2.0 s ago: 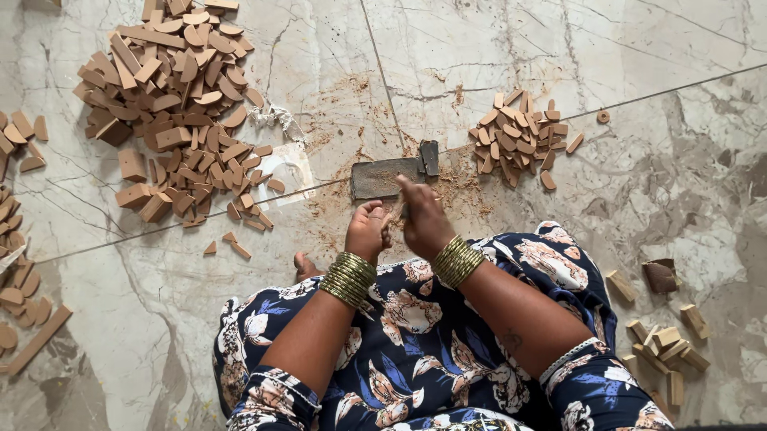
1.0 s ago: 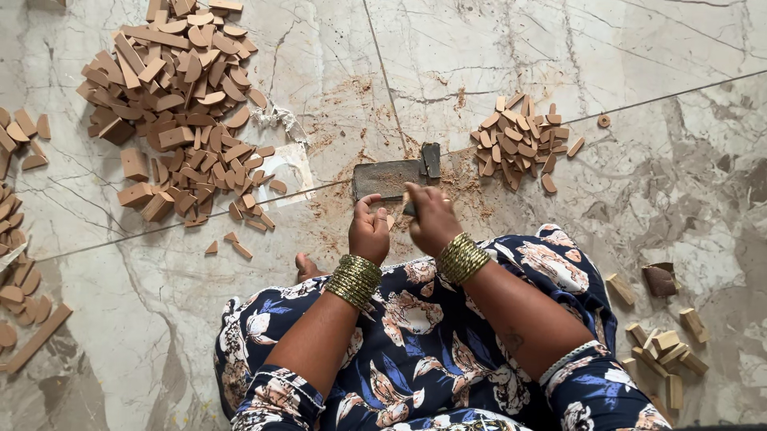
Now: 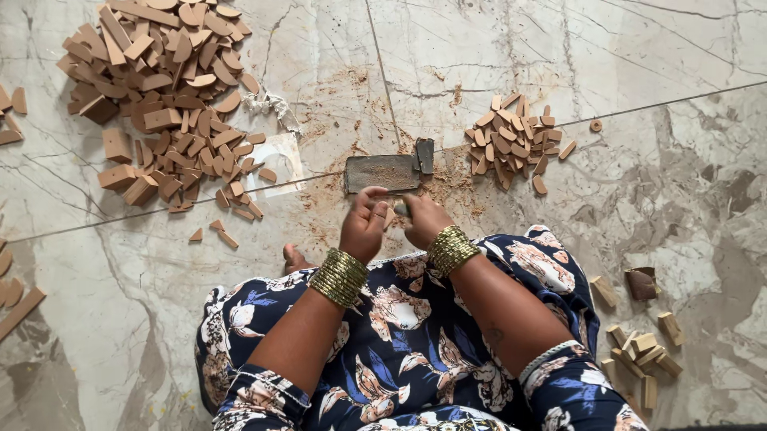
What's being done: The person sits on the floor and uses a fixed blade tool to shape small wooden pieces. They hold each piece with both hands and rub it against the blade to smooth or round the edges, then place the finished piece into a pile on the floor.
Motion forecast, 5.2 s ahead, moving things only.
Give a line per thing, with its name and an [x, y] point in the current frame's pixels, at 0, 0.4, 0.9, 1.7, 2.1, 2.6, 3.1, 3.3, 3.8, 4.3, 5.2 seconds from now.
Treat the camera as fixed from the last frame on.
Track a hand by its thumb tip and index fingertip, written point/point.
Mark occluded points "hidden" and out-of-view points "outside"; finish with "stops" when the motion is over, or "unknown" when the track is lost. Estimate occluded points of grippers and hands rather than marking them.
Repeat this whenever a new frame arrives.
small dark sanding block: [401, 207] [425, 194] [450, 183] [300, 209] [337, 188] [486, 182] [411, 199] [420, 195] [406, 203] [434, 196] [432, 194]
small rounded wooden piece: [388, 218] [393, 205] [422, 190] hidden hidden hidden hidden hidden hidden hidden hidden
small curved wooden piece: hidden hidden hidden [288, 181] [336, 182] [462, 181] [399, 196] [397, 213] [393, 197] [426, 192] [425, 200]
left hand: [383, 206]/[383, 194] [386, 193]/[385, 189] [422, 188]/[421, 185] [428, 137]/[441, 128] [426, 142]/[433, 133] [459, 185]/[447, 168] [384, 180]/[411, 180] [368, 177]/[404, 175] [365, 180]/[393, 172] [431, 201]/[431, 212] [416, 210]/[423, 207]
right hand: [414, 225]/[405, 206] [422, 191]/[419, 184] [441, 174]/[444, 172] [298, 201]/[285, 196] [338, 187]/[319, 178] [478, 188]/[476, 175] [415, 217]/[401, 202] [426, 225]/[412, 191] [408, 221]/[401, 197] [435, 209]/[419, 187] [446, 202]/[425, 175]

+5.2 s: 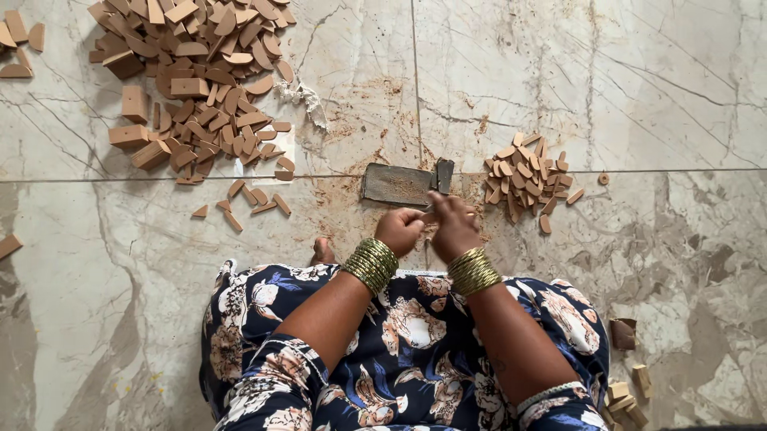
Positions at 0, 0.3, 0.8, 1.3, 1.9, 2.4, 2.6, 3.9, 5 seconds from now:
small dark sanding block: [436, 213] [422, 210] [418, 205] [423, 207] [419, 210] [428, 208] [410, 212] [436, 202] [436, 202]
small curved wooden piece: [427, 218] [415, 211] [412, 191] [414, 204] [411, 211] [421, 221] [403, 202] [409, 212] [407, 211]
left hand: [417, 226]/[423, 224] [416, 215]/[415, 217] [404, 194]/[408, 194] [409, 205]/[414, 203] [410, 207]/[414, 214] [421, 220]/[423, 226] [401, 204]/[405, 208] [401, 212]/[411, 210] [398, 211]/[409, 210]
right hand: [448, 224]/[432, 194] [440, 228]/[421, 196] [436, 237]/[427, 195] [426, 224]/[423, 190] [426, 227]/[422, 189] [430, 222]/[434, 182] [420, 236]/[413, 194] [442, 223]/[440, 178] [442, 223]/[437, 187]

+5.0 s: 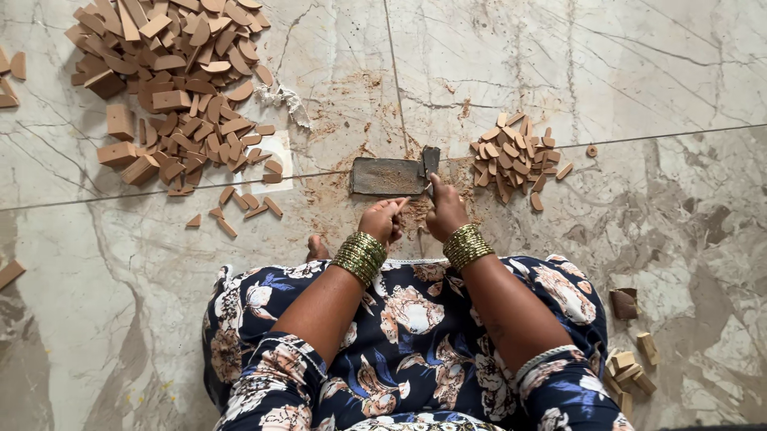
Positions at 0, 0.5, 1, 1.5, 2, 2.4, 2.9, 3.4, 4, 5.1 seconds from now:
small dark sanding block: [429, 192] [432, 189] [412, 202] [406, 192] [413, 189] [422, 187] [412, 190] [412, 200] [419, 196] [415, 201]
small curved wooden piece: [401, 204] [403, 204] [406, 206] [403, 202] [409, 201] [388, 179] [388, 187] [406, 203] [414, 208] [406, 195]
left hand: [393, 204]/[403, 201] [394, 205]/[404, 203] [410, 194]/[414, 215] [411, 200]/[410, 199] [415, 205]/[414, 203] [380, 177]/[388, 182] [380, 174]/[391, 184] [408, 200]/[411, 204] [412, 211]/[419, 211] [407, 198]/[408, 194]
right hand: [437, 211]/[429, 176] [439, 205]/[432, 174] [411, 207]/[400, 187] [408, 206]/[404, 174] [413, 207]/[409, 170] [432, 207]/[418, 174] [423, 203]/[412, 177] [422, 212]/[407, 177] [428, 205]/[411, 178] [420, 212]/[406, 190]

